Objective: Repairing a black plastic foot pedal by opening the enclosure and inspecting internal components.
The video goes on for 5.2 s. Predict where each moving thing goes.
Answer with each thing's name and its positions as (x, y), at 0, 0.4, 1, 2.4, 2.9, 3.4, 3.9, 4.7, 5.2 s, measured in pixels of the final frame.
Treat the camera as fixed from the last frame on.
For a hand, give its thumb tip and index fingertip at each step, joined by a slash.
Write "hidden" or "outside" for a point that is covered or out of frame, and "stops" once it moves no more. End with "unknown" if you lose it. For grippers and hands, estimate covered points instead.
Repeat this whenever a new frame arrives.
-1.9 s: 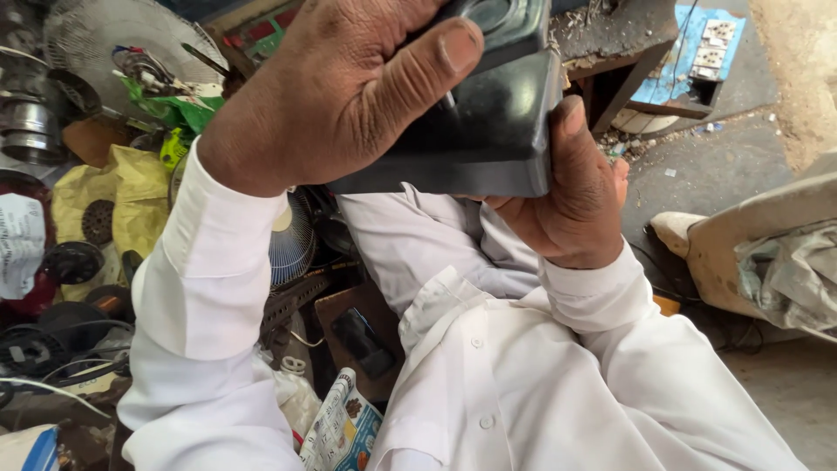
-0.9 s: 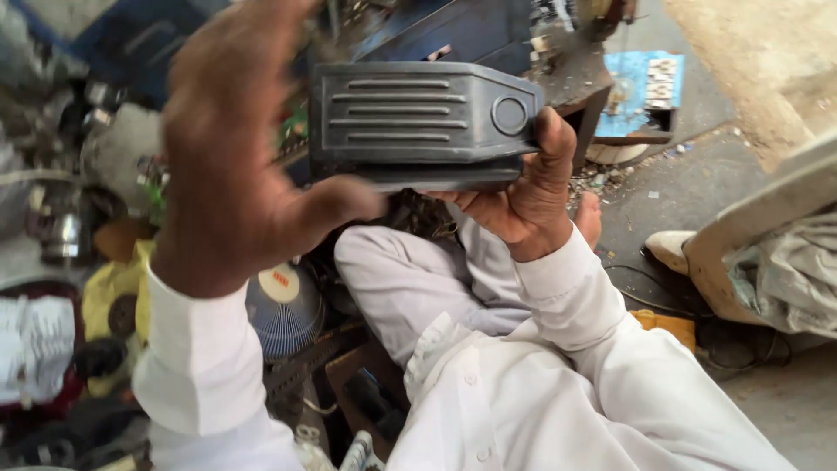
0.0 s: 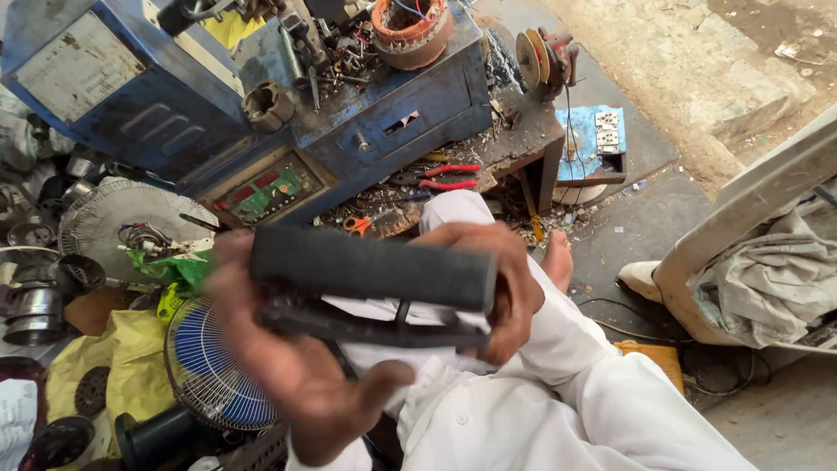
black plastic foot pedal: (373, 285) (375, 277) (382, 272) (362, 260) (380, 254) (384, 262) (342, 278) (378, 284) (396, 275)
metal plunger pin with pale head: (402, 313) (399, 311) (413, 308) hidden (356, 267) (359, 274) (351, 279) (357, 291) (377, 287)
left hand: (430, 369)/(286, 279) (418, 389)/(212, 289) (389, 356)/(236, 245) (381, 333)/(301, 235) (406, 355)/(316, 213) (423, 333)/(320, 213) (382, 348)/(324, 239) (393, 365)/(282, 253) (387, 385)/(302, 238)
right hand: (469, 354)/(444, 252) (464, 365)/(431, 286) (500, 395)/(504, 327) (432, 288)/(428, 249) (404, 275)/(394, 245) (406, 281)/(391, 258) (391, 317)/(347, 289) (429, 328)/(401, 256) (429, 327)/(412, 239)

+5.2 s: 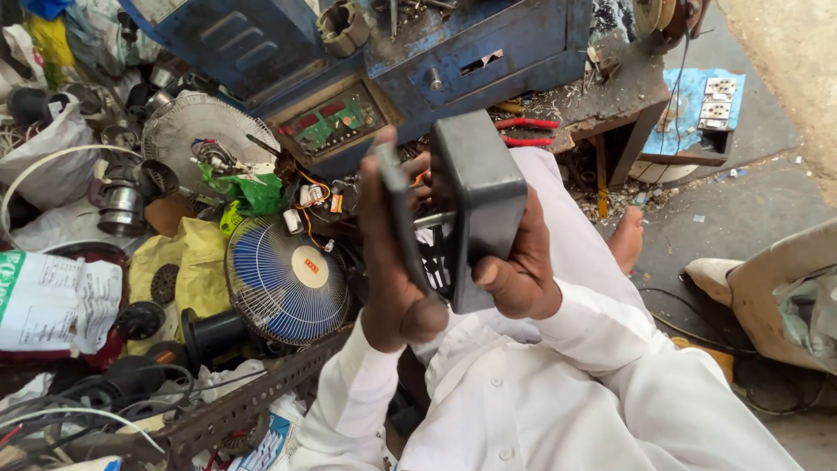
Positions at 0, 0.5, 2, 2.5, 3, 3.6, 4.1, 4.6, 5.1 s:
black plastic foot pedal: (458, 209) (459, 206) (476, 196) (478, 196) (484, 192) (476, 192) (466, 198) stops
metal plunger pin with pale head: (434, 220) (431, 218) (440, 208) (441, 210) (448, 206) (442, 201) (434, 211) stops
left hand: (433, 317)/(365, 155) (456, 317)/(369, 157) (484, 304)/(391, 161) (480, 319)/(384, 154) (482, 321)/(398, 141) (465, 318)/(380, 151) (465, 324)/(385, 150) (488, 332)/(416, 153) (473, 322)/(386, 155)
right hand: (483, 270)/(481, 174) (480, 274)/(470, 168) (471, 270)/(501, 170) (471, 272)/(487, 171) (482, 269)/(490, 175) (482, 267)/(478, 198) (465, 277)/(457, 192) (478, 274)/(469, 207) (469, 275)/(476, 185)

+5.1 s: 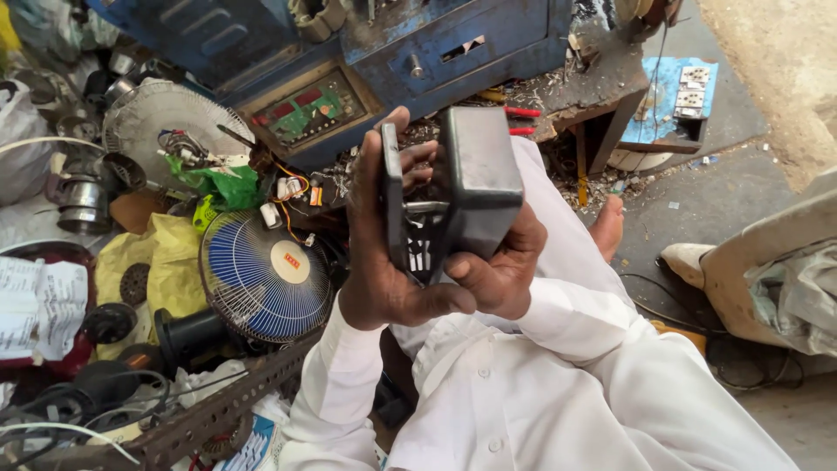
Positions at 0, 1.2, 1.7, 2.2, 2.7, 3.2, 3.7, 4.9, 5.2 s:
black plastic foot pedal: (460, 194) (469, 205) (451, 199) (465, 201) (480, 226) (489, 281) (390, 215) (395, 235) (395, 238)
metal plunger pin with pale head: (425, 207) (450, 197) (425, 173) (435, 184) (458, 232) (504, 279) (369, 228) (371, 249) (375, 252)
left hand: (464, 320)/(369, 145) (340, 268)/(287, 148) (353, 263)/(319, 174) (345, 272)/(304, 176) (369, 302)/(314, 194) (362, 339)/(310, 225) (374, 290)/(317, 183) (437, 342)/(311, 207) (436, 324)/(297, 223)
right hand: (459, 270)/(464, 176) (493, 267)/(528, 139) (508, 172)/(459, 130) (519, 217)/(511, 156) (525, 213)/(518, 115) (511, 241)/(511, 175) (401, 275)/(406, 192) (421, 323)/(403, 228) (420, 314)/(414, 195)

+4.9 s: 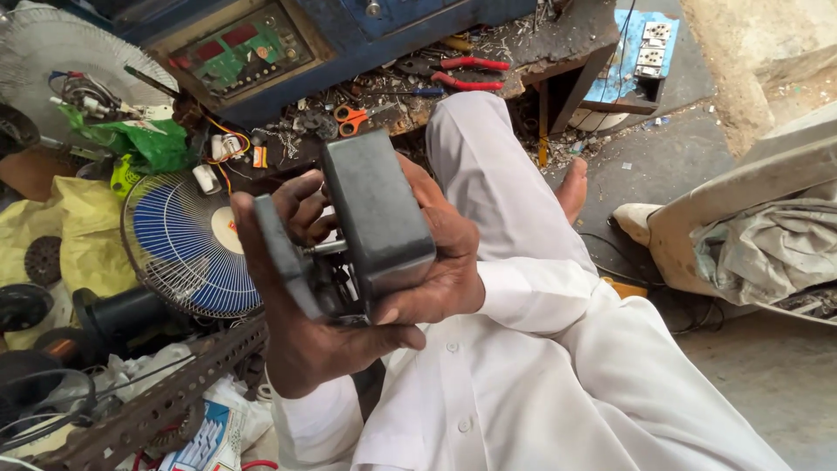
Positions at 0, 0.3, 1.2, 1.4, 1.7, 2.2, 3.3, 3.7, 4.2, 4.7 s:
black plastic foot pedal: (360, 229) (359, 232) (309, 226) (306, 223) (278, 228) (207, 279) (215, 271) (309, 208) (352, 206) (371, 213)
metal plunger pin with pale head: (330, 247) (334, 249) (304, 202) (317, 205) (360, 178) (404, 133) (393, 101) hidden hidden hidden
left hand: (413, 350)/(247, 198) (409, 328)/(229, 218) (324, 241)/(197, 247) (331, 240)/(210, 241) (286, 254)/(162, 275) (192, 296)/(97, 339) (203, 288)/(108, 338) (329, 240)/(215, 251) (352, 236)/(260, 193) (341, 222)/(350, 168)
right hand: (392, 329)/(369, 222) (392, 319)/(379, 178) (328, 181)/(306, 175) (361, 149)/(307, 177) (373, 134)/(342, 158) (400, 113)/(396, 119) (402, 85)/(394, 88) (345, 206)/(331, 168) (420, 179)/(386, 159) (391, 226)/(373, 189)

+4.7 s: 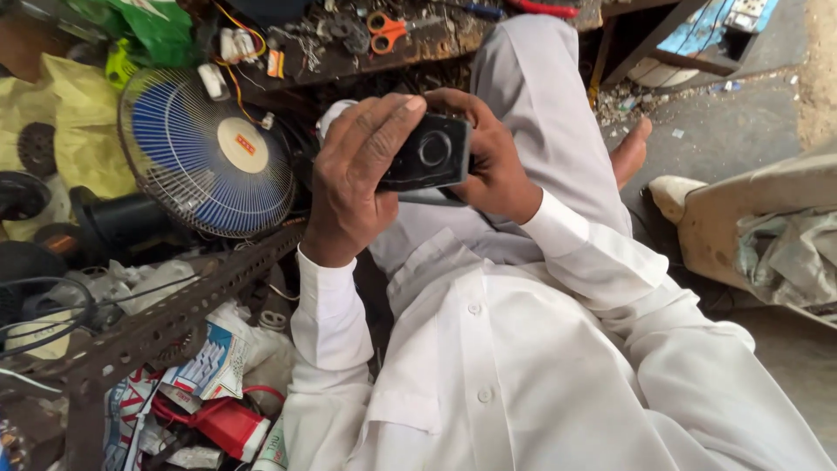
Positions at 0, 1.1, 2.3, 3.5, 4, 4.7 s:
black plastic foot pedal: (418, 154) (402, 157) (446, 225) (453, 240) (458, 216) (447, 126)
left hand: (384, 159)/(412, 100) (377, 154)/(383, 135) (390, 190)/(382, 99) (381, 164)/(412, 124) (394, 187)/(416, 122) (427, 173)/(385, 96)
right hand: (433, 171)/(424, 127) (456, 151)/(433, 121) (468, 210)/(464, 189) (459, 226)/(421, 192) (453, 182)/(442, 165) (391, 175)/(392, 132)

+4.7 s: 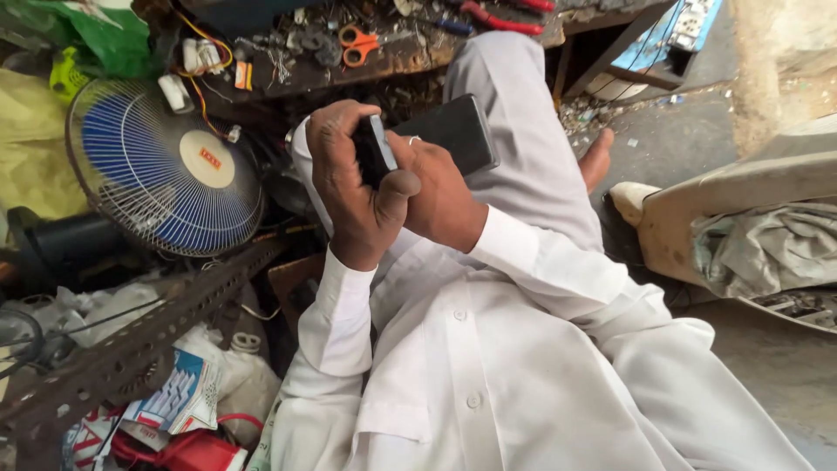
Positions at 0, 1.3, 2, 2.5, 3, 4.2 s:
black plastic foot pedal: (432, 137) (425, 156) stops
left hand: (417, 183)/(370, 108) (423, 159)/(365, 118) (409, 153)/(356, 118) (408, 155)/(358, 121) (414, 153)/(361, 122) (418, 156)/(365, 123)
right hand: (374, 187)/(374, 144) (365, 200)/(369, 162) (370, 188)/(368, 153) (363, 199)/(371, 171) (368, 204)/(371, 177) (366, 214)/(364, 188)

